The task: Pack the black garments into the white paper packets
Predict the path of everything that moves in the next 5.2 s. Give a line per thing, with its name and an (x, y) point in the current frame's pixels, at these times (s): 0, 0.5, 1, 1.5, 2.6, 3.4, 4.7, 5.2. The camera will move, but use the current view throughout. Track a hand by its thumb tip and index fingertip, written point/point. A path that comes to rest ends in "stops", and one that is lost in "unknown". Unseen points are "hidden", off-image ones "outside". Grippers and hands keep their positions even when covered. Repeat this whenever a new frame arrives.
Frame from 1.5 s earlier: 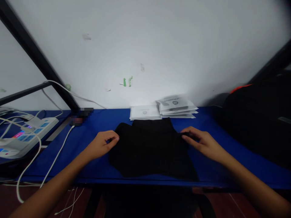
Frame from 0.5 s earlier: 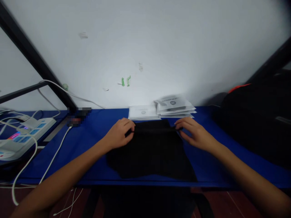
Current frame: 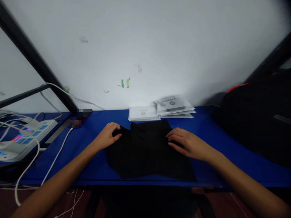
black garment: (146, 136) (146, 138) (145, 139) (140, 136) (151, 140) (155, 141) (154, 138) (152, 138)
white packet with logo: (144, 113) (144, 113) (144, 113) (144, 113) (144, 113) (144, 113) (145, 114) (143, 124)
left hand: (120, 133)/(121, 129) (117, 144)/(119, 136) (118, 147)/(116, 138) (111, 128)/(106, 124) (132, 134)/(124, 132) (140, 148)/(144, 138) (133, 121)/(137, 119) (137, 138)/(150, 128)
right hand: (171, 144)/(168, 143) (170, 146)/(167, 144) (171, 146)/(167, 145) (172, 148)/(165, 142) (168, 152)/(161, 145) (169, 150)/(164, 142) (167, 143)/(152, 135) (157, 138)/(148, 130)

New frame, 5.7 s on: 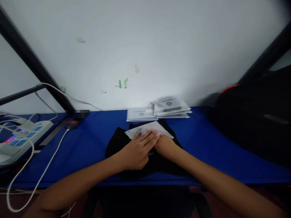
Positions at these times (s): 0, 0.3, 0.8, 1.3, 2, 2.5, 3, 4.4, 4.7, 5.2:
black garment: (152, 161) (152, 161) (152, 161) (152, 161) (152, 161) (152, 161) (152, 161) (152, 161) (147, 147) (145, 141)
white packet with logo: (146, 131) (147, 130) (151, 131) (149, 128) (148, 133) (172, 103) (175, 104) (177, 102) stops
left hand: (146, 154)/(160, 135) (144, 145)/(152, 136) (144, 142)/(148, 145) (139, 133)/(140, 137) (139, 140)/(142, 138) (143, 154)/(144, 140) (142, 153)/(143, 139) (139, 156)/(141, 146) (123, 179)/(127, 168) (122, 136)/(123, 133)
right hand: (151, 141)/(145, 138) (151, 142)/(149, 137) (150, 146)/(144, 145) (163, 130)/(157, 130) (161, 135)/(149, 128) (175, 113)/(170, 101) (177, 110)/(173, 102) (170, 133)/(165, 125) (178, 178)/(179, 172) (173, 135)/(170, 132)

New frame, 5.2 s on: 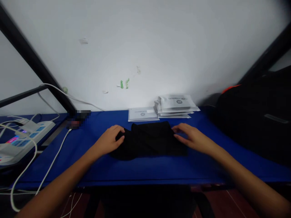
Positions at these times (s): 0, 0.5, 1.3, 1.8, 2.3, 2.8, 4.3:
black garment: (149, 140) (149, 139) (146, 144) (144, 147) (141, 142) (147, 142) (158, 150)
left hand: (124, 136)/(125, 133) (132, 129)/(133, 127) (117, 138)/(117, 138) (116, 150)/(113, 142) (111, 127)/(104, 120) (129, 137)/(126, 122) (148, 134)/(148, 131)
right hand: (175, 135)/(172, 132) (170, 125)/(167, 125) (172, 144)/(168, 140) (174, 148)/(169, 142) (163, 162)/(154, 148) (160, 160)/(151, 146) (168, 148)/(158, 145)

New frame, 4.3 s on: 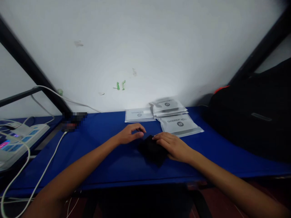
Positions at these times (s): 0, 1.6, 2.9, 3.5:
white packet with logo: (140, 115) (137, 136) (137, 134) (167, 128)
left hand: (144, 134)/(145, 132) (136, 155)/(148, 136) (122, 139)/(123, 143) (143, 147)/(147, 145)

